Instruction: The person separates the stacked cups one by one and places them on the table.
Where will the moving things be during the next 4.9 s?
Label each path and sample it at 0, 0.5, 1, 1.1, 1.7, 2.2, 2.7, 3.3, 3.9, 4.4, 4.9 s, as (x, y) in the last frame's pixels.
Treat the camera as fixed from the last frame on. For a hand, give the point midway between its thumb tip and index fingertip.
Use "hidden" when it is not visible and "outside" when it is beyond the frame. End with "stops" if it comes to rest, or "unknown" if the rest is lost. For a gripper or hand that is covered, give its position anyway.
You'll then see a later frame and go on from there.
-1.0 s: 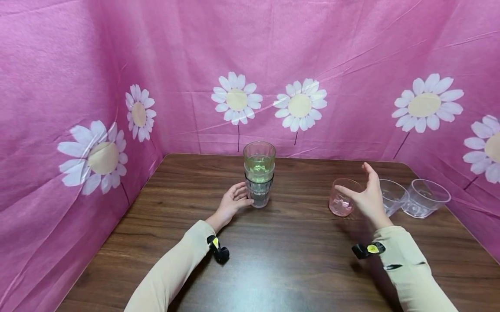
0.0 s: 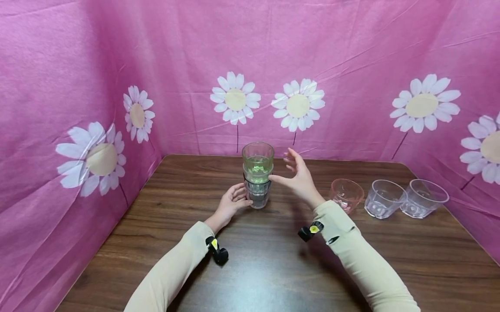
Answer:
green translucent cup: (258, 161) (258, 161) (258, 161) (258, 161) (259, 155) (264, 148) (273, 145) (292, 148) (303, 160) (307, 171) (304, 186)
right hand: (286, 163) (268, 160) (265, 159) (265, 159) (267, 152) (271, 145) (281, 142) (300, 146) (311, 158) (315, 170) (310, 187)

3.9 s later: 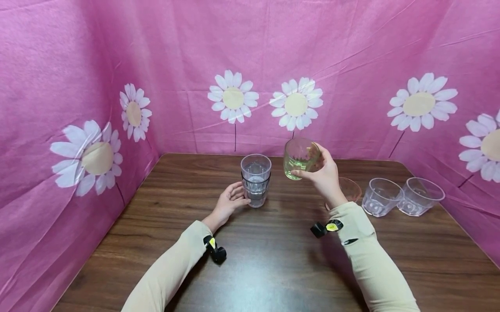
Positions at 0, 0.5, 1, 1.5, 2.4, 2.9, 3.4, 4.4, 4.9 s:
green translucent cup: (300, 159) (305, 170) (301, 185) (299, 194) stops
right hand: (309, 157) (312, 169) (308, 186) (306, 194) (309, 180) (286, 164) (263, 166) (262, 163) (264, 157)

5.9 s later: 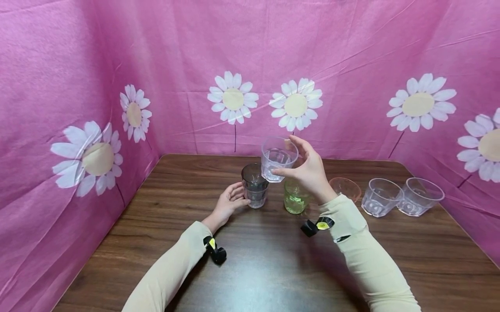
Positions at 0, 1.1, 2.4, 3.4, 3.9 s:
clear plastic cup: (278, 159) (314, 180) (361, 213) (405, 226) (437, 236)
right hand: (287, 154) (323, 176) (373, 209) (421, 223) (458, 233)

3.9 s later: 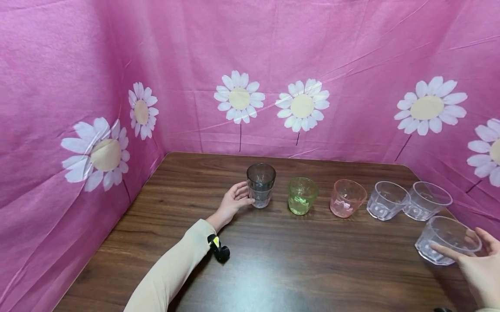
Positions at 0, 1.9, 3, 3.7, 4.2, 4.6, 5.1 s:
clear plastic cup: (445, 241) (462, 245) stops
right hand: (467, 239) (464, 200) (321, 180) (280, 179) (269, 175) stops

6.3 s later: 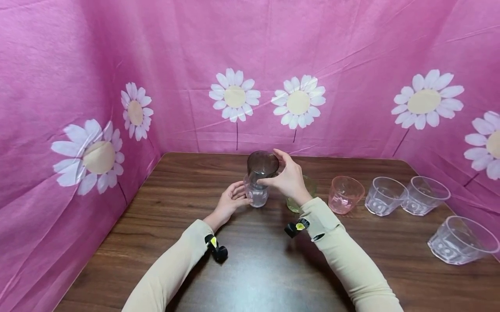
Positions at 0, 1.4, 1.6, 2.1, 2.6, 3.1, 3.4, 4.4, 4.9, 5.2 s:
dark gray translucent cup: (263, 169) (279, 194) (285, 201) (298, 212) (312, 217) (340, 223) (354, 228) (397, 232) (408, 235) (408, 235)
right hand: (271, 166) (289, 193) (294, 202) (307, 212) (322, 220) (351, 224) (368, 225) (414, 231) (428, 234) (428, 234)

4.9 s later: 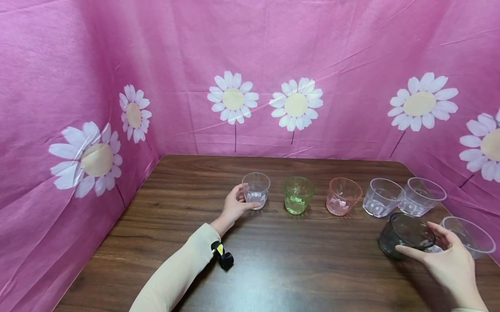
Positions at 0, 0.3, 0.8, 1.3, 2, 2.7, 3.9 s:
clear plastic cup: (255, 191) (254, 190) (252, 188) (257, 189) (293, 209) (326, 218) hidden
left hand: (258, 196) (258, 195) (256, 194) (261, 195) (295, 216) (327, 227) unknown
right hand: (425, 235) (425, 235) (430, 234) (440, 228) (427, 222) (401, 223) unknown

